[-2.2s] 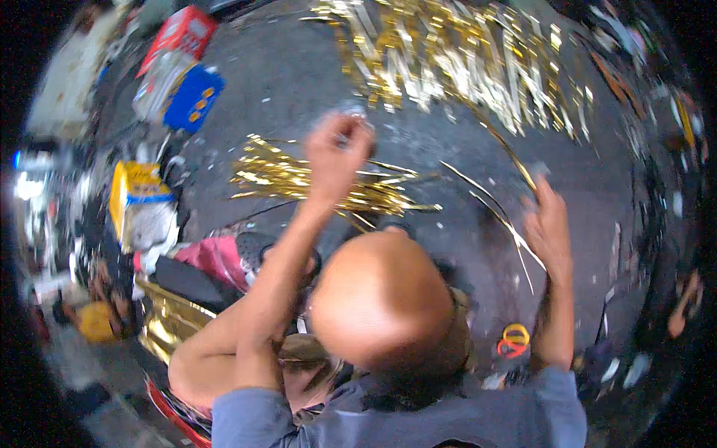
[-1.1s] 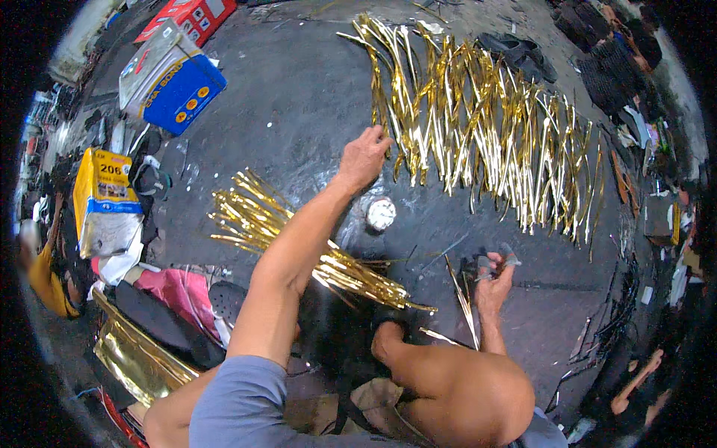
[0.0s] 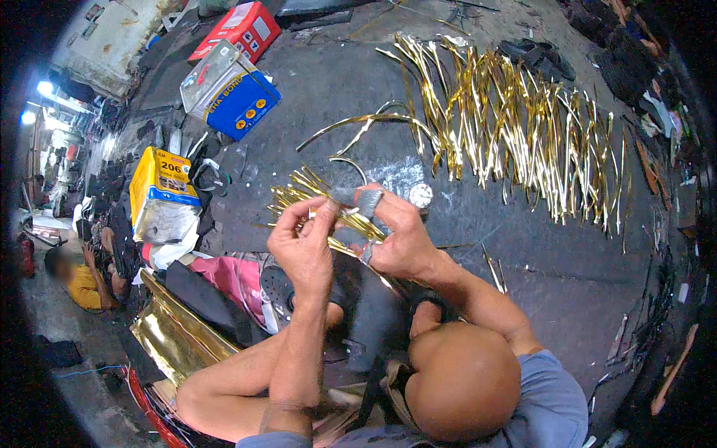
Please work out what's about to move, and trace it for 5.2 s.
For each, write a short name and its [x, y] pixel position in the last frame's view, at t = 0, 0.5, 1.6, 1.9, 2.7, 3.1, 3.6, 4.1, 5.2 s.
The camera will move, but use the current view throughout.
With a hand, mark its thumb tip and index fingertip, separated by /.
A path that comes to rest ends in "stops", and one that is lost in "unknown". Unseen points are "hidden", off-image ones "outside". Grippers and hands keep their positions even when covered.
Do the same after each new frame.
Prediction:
gold foil strip: [350, 215] [350, 249] [287, 297] [298, 253] hidden hidden hidden hidden hidden
gold foil strip: [367, 118] [367, 118] [367, 118] [367, 118] [367, 118] [362, 117] [579, 308] [508, 261] [393, 246]
left hand: [326, 203]/[320, 198] [333, 251]/[324, 232] [177, 240]/[174, 237] [199, 193]/[200, 195] [306, 159]/[297, 156] [302, 150]/[297, 147] [598, 304]/[603, 295] [501, 240]/[500, 231] [353, 198]/[355, 196]
right hand: [354, 245]/[346, 198] [375, 268]/[369, 242] [361, 327]/[357, 312] [417, 310]/[418, 292] [449, 304]/[451, 291] [477, 290]/[482, 285] [636, 330]/[651, 291] [498, 271]/[510, 244] [434, 290]/[426, 270]

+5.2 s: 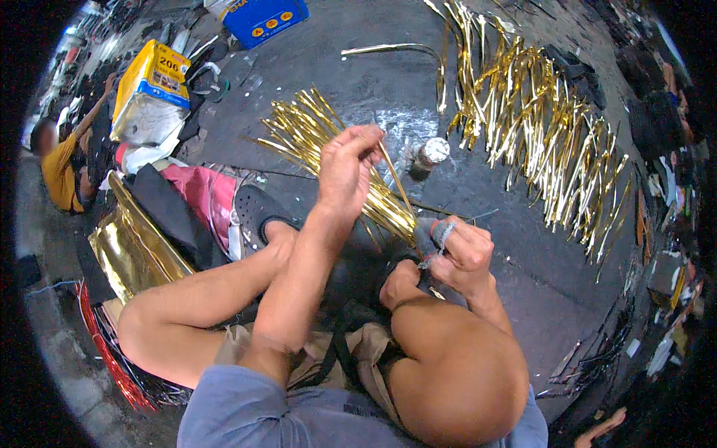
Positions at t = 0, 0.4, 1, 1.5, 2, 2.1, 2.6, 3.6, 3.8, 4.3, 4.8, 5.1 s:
gold foil strip: [401, 193] [365, 181] [371, 165] hidden hidden hidden hidden hidden hidden hidden hidden hidden
gold foil strip: [412, 47] [412, 47] [412, 47] [408, 45] [521, 179] [552, 242] [504, 237] [357, 183] [363, 193] hidden hidden hidden
left hand: [373, 129]/[375, 128] [291, 91]/[291, 93] [309, 81]/[299, 77] [345, 53]/[343, 52] [574, 229]/[582, 224] [566, 247]/[571, 237] [511, 232]/[514, 214] [272, 78]/[272, 84] [252, 81]/[252, 87] [363, 82]/[361, 71] [447, 83]/[456, 77] [438, 93]/[439, 90]
right hand: [431, 251]/[430, 228] [438, 277]/[436, 255] [427, 270]/[431, 262] [457, 252]/[464, 235] [565, 267]/[581, 231] [550, 268]/[570, 243] [507, 253]/[524, 237] [450, 295]/[456, 276] [455, 297]/[461, 278] [456, 267]/[459, 256] [477, 277]/[484, 266] [482, 266]/[489, 257]

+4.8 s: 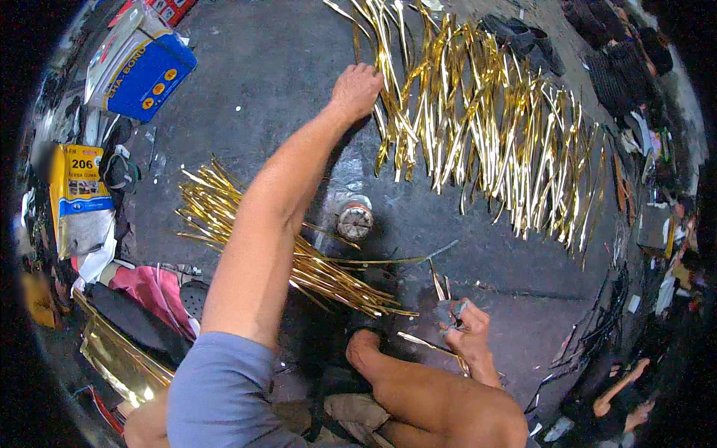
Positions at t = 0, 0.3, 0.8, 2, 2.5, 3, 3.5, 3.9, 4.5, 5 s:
gold foil strip: [379, 118] [377, 127] [528, 276] [445, 315] [356, 313] [302, 311] [367, 315] [463, 324] [473, 295] [473, 295]
gold foil strip: hidden hidden hidden hidden hidden hidden hidden hidden [460, 129] [570, 326]
left hand: [366, 96]/[375, 84] [356, 113]/[356, 108] [545, 328]/[543, 315] [380, 295]/[387, 279] [301, 251]/[301, 252] [187, 181]/[189, 185] [211, 135]/[210, 145] [433, 198]/[429, 197] [450, 152]/[451, 149] [575, 335]/[580, 325]
right hand: [443, 322]/[447, 310] [445, 313]/[450, 303] [553, 293]/[567, 271] [414, 333]/[423, 320] [402, 363]/[398, 357] [418, 368]/[417, 350] [458, 382]/[460, 373] [466, 401]/[472, 399] [462, 392]/[470, 387] [543, 349]/[578, 331]

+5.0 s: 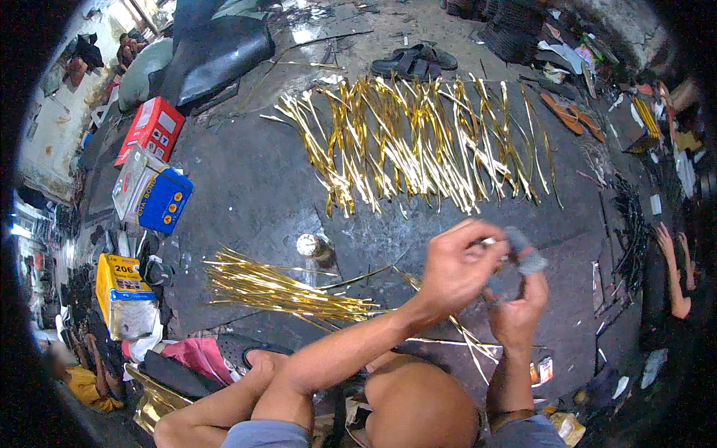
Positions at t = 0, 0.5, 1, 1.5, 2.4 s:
gold foil strip: [491, 242] [407, 277] [326, 286] [308, 309] hidden
left hand: [503, 247]/[503, 237] [386, 270]/[387, 260] [277, 238]/[280, 235] [214, 253]/[214, 258] [317, 117]/[316, 119]
right hand: [492, 280]/[515, 246] [401, 291]/[415, 283] [371, 319]/[365, 303] [408, 350]/[402, 336] [430, 299]/[428, 294]

